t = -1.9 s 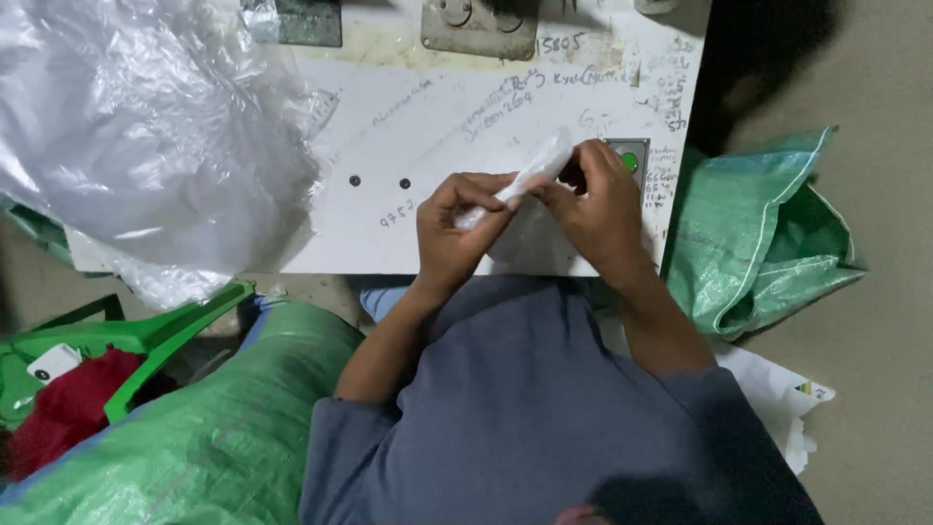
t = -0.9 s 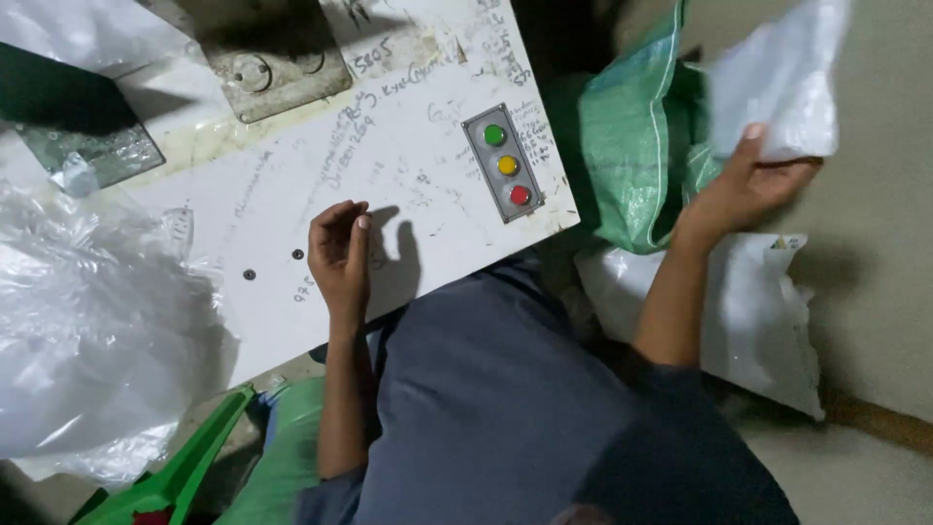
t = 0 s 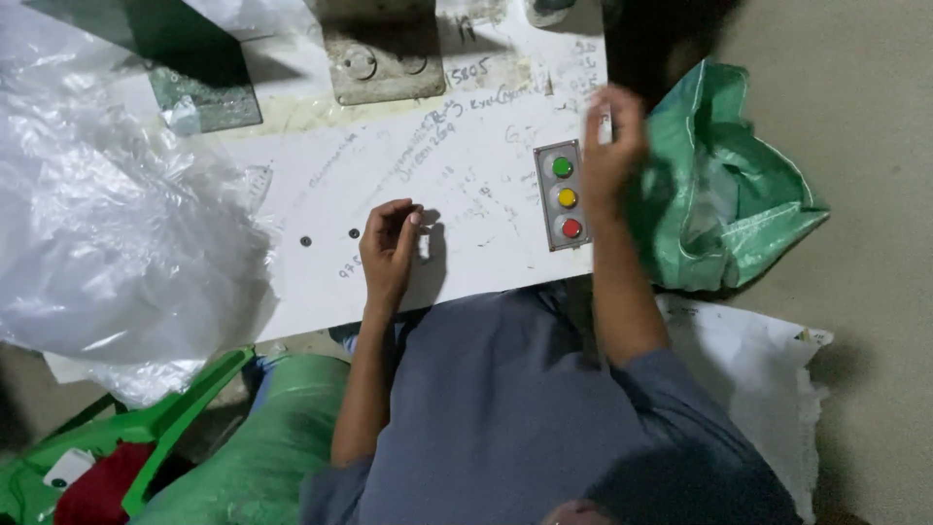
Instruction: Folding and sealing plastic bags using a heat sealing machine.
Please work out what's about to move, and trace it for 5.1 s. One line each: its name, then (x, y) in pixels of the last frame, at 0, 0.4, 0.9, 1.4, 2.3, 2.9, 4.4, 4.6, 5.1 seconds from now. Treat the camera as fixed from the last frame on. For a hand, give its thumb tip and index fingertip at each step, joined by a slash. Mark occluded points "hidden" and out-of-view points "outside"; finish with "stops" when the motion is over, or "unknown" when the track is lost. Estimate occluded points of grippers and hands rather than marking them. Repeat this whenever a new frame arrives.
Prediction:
open green woven sack: (714, 190) (731, 217) (716, 261) (685, 241) stops
stack of clear plastic bags: hidden outside outside outside (512, 92) (431, 314) (464, 241) (448, 221) (437, 237)
stack of clear plastic bags: hidden (235, 4) (235, 4) (143, 14) (367, 219) (359, 206) stops
left hand: (416, 217)/(409, 204) (416, 215)/(413, 206) (407, 201)/(401, 186) outside/(84, 71) (326, 210)/(318, 202) (424, 355)/(442, 353) (444, 318)/(393, 276) (378, 498)/(409, 490) (176, 322)/(167, 319)
right hand: (593, 103)/(607, 95) (710, 121)/(716, 141) (660, 164)/(686, 170) outside outside (511, 323)/(489, 299) (478, 263)/(477, 225) (469, 245)/(480, 205) (462, 248)/(480, 212)

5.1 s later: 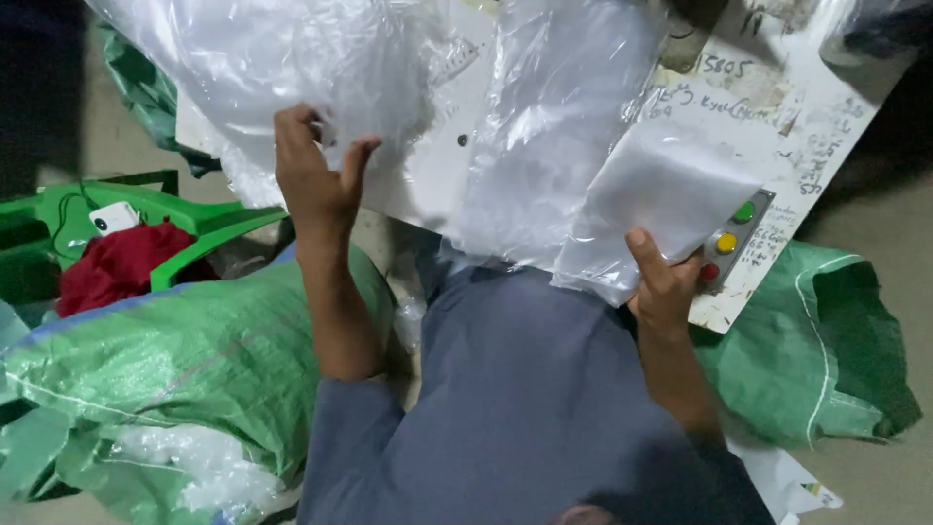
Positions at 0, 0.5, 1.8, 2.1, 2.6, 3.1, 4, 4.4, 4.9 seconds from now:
stack of clear plastic bags: (656, 204) (651, 196) (636, 247) (627, 226) (627, 226) (627, 226) (627, 226) (610, 200) (597, 186)
stack of clear plastic bags: (554, 124) (554, 124) (554, 124) (572, 113) (594, 282) (563, 309) (610, 181) (734, 147) (588, 248)
single clear plastic bag: (343, 80) (549, 179) (635, 248) (622, 224) (622, 224) (622, 224) (604, 207) (599, 202) (597, 186)
left hand: (340, 140)/(321, 131) (523, 151)/(533, 168) (546, 176)/(535, 148) (542, 115)/(483, 105) (530, 313)/(543, 279) (524, 318)/(522, 250) (576, 216)/(562, 181) (556, 231)/(547, 232) (555, 261)/(568, 210)
right hand: (629, 226)/(668, 201) (601, 214)/(619, 203) (677, 234)/(708, 206) (634, 152)/(682, 120) (620, 310)/(615, 271) (585, 282)/(550, 284) (616, 232)/(622, 208) (701, 208)/(734, 182) (600, 277)/(592, 233)

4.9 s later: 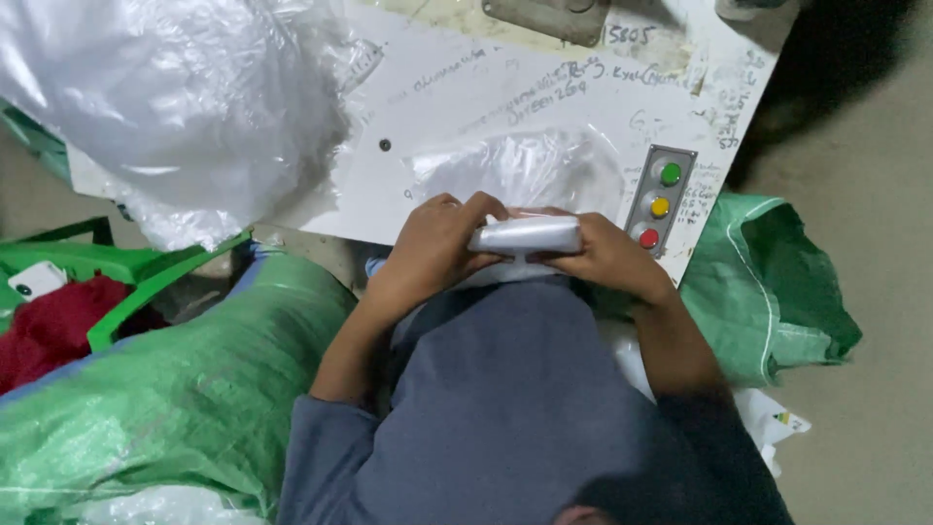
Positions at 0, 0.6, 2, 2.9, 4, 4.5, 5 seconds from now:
stack of clear plastic bags: (525, 172) (526, 168) (546, 188) (548, 178) (510, 157) (535, 142) (528, 207)
stack of clear plastic bags: (525, 236) (525, 159) (551, 179) (548, 172) (507, 160) (539, 142) (533, 209)
single clear plastic bag: (525, 172) (533, 168) (530, 208) hidden hidden hidden hidden
single clear plastic bag: hidden hidden (197, 131) (444, 163) (510, 157) (535, 142) (530, 199)
left hand: (497, 253)/(500, 201) (511, 192)/(496, 140) (218, 161)/(216, 181) (460, 169)/(462, 170) (598, 253)/(602, 234) (541, 185)/(531, 132) (541, 178)/(547, 151)
right hand: (544, 263)/(529, 220) (500, 178)/(514, 139) (596, 196)/(605, 174) (550, 207)/(561, 186) (568, 173)/(559, 169) (555, 158)/(567, 109) (552, 187)/(598, 101)

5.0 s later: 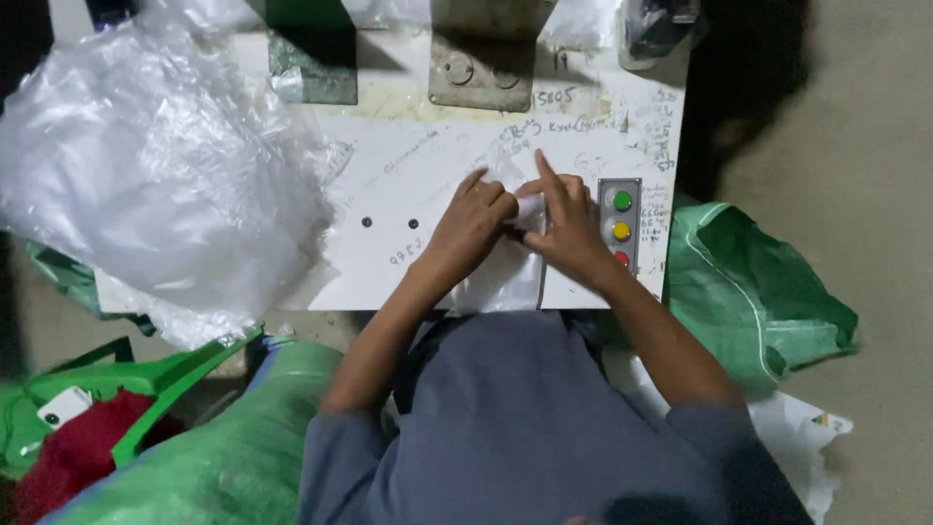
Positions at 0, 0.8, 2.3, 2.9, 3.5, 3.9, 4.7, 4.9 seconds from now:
stack of clear plastic bags: (503, 255) (499, 257) (454, 216) (504, 225) (491, 243) (855, 236) (716, 310) (716, 310)
stack of clear plastic bags: (503, 255) (499, 257) (454, 216) (504, 225) (491, 243) (855, 236) (716, 310) (716, 310)
single clear plastic bag: (503, 248) (499, 257) (455, 215) (506, 224) (492, 243) (851, 237) hidden hidden
left hand: (510, 228)/(509, 205) (485, 230)/(485, 204) (491, 253)/(485, 265) (506, 245)/(491, 252) (472, 228)/(462, 204) (464, 220)/(461, 205) (466, 195)/(461, 179) (452, 183)/(440, 162)
right hand: (521, 234)/(540, 157) (495, 233)/(505, 189) (667, 80)/(669, 99) (519, 215)/(541, 234) (489, 233)/(512, 194) (808, 265)/(845, 280) (577, 163)/(578, 147) (453, 215)/(448, 203)

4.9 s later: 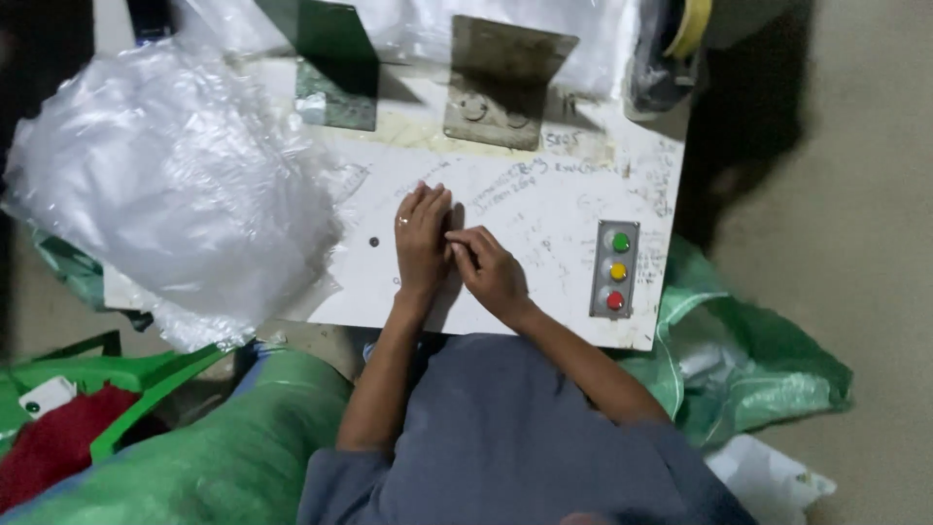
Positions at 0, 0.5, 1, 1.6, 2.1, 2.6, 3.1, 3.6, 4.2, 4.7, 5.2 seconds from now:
stack of clear plastic bags: (561, 26) (561, 26) (561, 26) (561, 26) (517, 7) (695, 11) (610, 181) (494, 327) (495, 330) (484, 241) (514, 269)
stack of clear plastic bags: (394, 22) (394, 22) (394, 22) (394, 22) (300, 13) (188, 42) (429, 199) stops
left hand: (459, 213)/(449, 192) (448, 207)/(439, 192) (448, 208)/(438, 191) (242, 69)/(267, 67) outside/(253, 6) (190, 20)/(194, 57) (412, 176)/(385, 172) (461, 371)/(465, 367) (473, 342)/(458, 319) (494, 277)/(470, 245) (477, 378)/(451, 339)
right hand: (457, 243)/(453, 231) (462, 238)/(457, 229) (462, 237)/(458, 228) (588, 137)/(601, 117) (603, 24)/(604, 35) (702, 27)/(731, 19) (691, 185)/(701, 161) (540, 344)/(530, 307) (561, 328)/(508, 316) (521, 284)/(513, 259) (511, 290)/(524, 256)

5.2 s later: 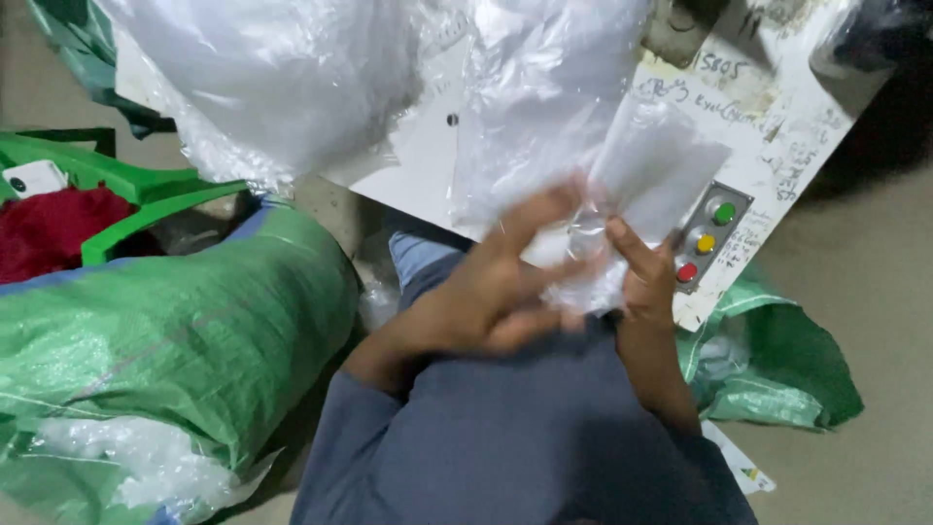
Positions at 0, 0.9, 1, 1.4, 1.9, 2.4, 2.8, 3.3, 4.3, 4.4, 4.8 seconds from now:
stack of clear plastic bags: (641, 197) (610, 196) (552, 206) (569, 199) (599, 204) (597, 221) (591, 227) (591, 227) (591, 227) (591, 227) (611, 225)
stack of clear plastic bags: (539, 102) (539, 102) (539, 102) (539, 102) (539, 102) (539, 102) (683, 91) (624, 218) (699, 148) (632, 153) (872, 148)
single clear plastic bag: hidden (356, 55) (421, 145) (508, 125) (595, 152) (611, 219) (693, 209) (693, 209) (693, 209) (693, 209) (629, 224)
left hand: (583, 312)/(585, 260) (423, 114)/(418, 128) (499, 149)/(479, 163) (525, 146)/(532, 153) (597, 187)/(593, 172) (537, 155)/(523, 128) (561, 72)/(490, 75) (544, 300)/(542, 292) (578, 205)/(540, 137) (571, 182)/(541, 146) (568, 217)/(562, 202)
right hand: (610, 220)/(633, 185) (577, 227)/(609, 200) (544, 235)/(565, 209) (561, 220)/(576, 186) (608, 252)/(596, 190) (668, 224)/(680, 203) (654, 87)/(671, 60) (610, 277)/(609, 254) (586, 235)/(614, 192) (558, 242)/(582, 213) (706, 210)/(743, 197)

